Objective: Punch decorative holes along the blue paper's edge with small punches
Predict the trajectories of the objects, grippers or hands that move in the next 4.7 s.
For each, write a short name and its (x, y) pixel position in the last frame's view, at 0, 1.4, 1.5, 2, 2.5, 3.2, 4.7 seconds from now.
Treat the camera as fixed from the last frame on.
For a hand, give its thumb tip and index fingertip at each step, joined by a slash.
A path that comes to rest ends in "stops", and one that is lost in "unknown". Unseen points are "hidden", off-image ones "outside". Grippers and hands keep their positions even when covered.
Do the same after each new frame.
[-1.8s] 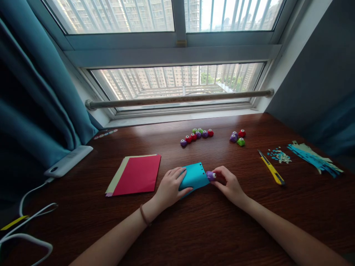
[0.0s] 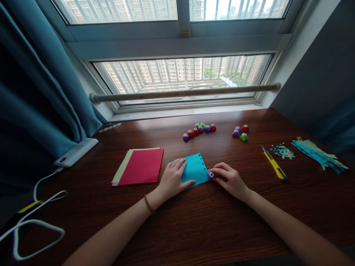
purple craft punch: (211, 174) (209, 174) (208, 175) (209, 174) (207, 176) (205, 182) (206, 180)
left hand: (194, 181)/(188, 162) (195, 182)/(189, 162) (194, 182)/(189, 162) (196, 187)/(194, 166) (192, 184)/(200, 179) (191, 187)/(201, 182) (198, 188)/(201, 174)
right hand: (215, 177)/(209, 171) (215, 176)/(209, 171) (216, 177)/(208, 172) (213, 177)/(210, 171) (212, 182)/(209, 175) (210, 186)/(207, 178) (210, 184)/(206, 173)

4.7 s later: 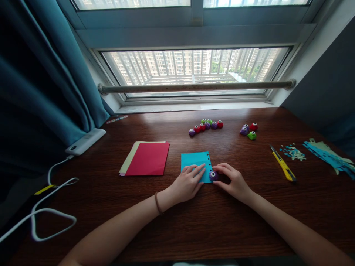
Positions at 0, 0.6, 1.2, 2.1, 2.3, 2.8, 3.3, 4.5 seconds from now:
purple craft punch: (214, 176) hidden hidden (226, 158) (233, 151) (247, 135) (249, 135) (249, 135)
tiny blue paper cutout: hidden hidden hidden hidden (212, 175) (212, 175) (212, 175) (270, 140)
left hand: (204, 184)/(207, 170) (211, 183)/(216, 172) (217, 184)/(215, 176) (200, 180)/(205, 164) (203, 186)/(204, 163) stops
right hand: (216, 181)/(213, 169) (214, 187)/(212, 173) (216, 183)/(209, 174) (228, 161)/(227, 156) (234, 154)/(235, 149) (246, 137)/(248, 133) (222, 163)/(222, 162) (271, 141)/(272, 142)

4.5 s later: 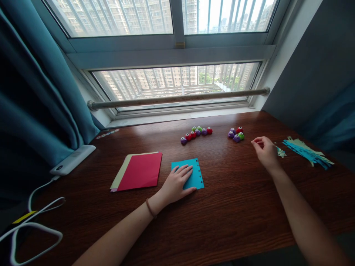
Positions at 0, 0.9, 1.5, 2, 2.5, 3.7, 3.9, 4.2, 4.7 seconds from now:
blue paper sheet: (187, 174) (187, 174) (187, 174) (187, 174) (187, 174) (198, 183) (196, 182) stops
right hand: (253, 142)/(254, 143) (288, 141)/(285, 138) (269, 148)/(267, 151) unknown

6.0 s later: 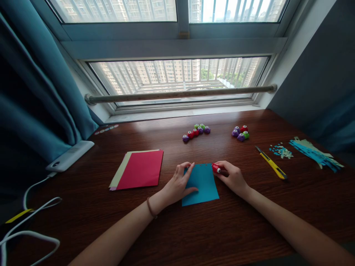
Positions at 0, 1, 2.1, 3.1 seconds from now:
right hand: (216, 173)/(215, 167) (219, 172)/(216, 166) (217, 173)/(210, 165) (215, 174)/(208, 165)

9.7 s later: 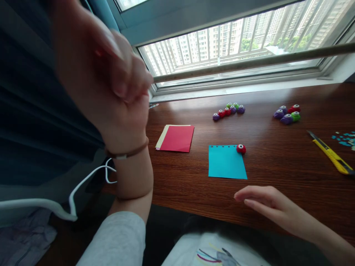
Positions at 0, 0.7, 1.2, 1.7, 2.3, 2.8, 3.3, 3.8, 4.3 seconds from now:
blue paper sheet: (226, 160) (226, 160) (226, 160) (227, 161) (228, 163) (224, 166) (224, 166) (224, 166) (222, 168)
red craft punch: (241, 149) (241, 149) hidden hidden (247, 139) (289, 125) (287, 120) stops
right hand: (245, 203)/(236, 201) (246, 144)/(241, 137) (242, 153)/(242, 151) (242, 154)/(240, 151) (251, 142)/(245, 135) (286, 125)/(290, 121) (250, 142)/(246, 141) (241, 151)/(242, 152) (238, 152)/(238, 152)

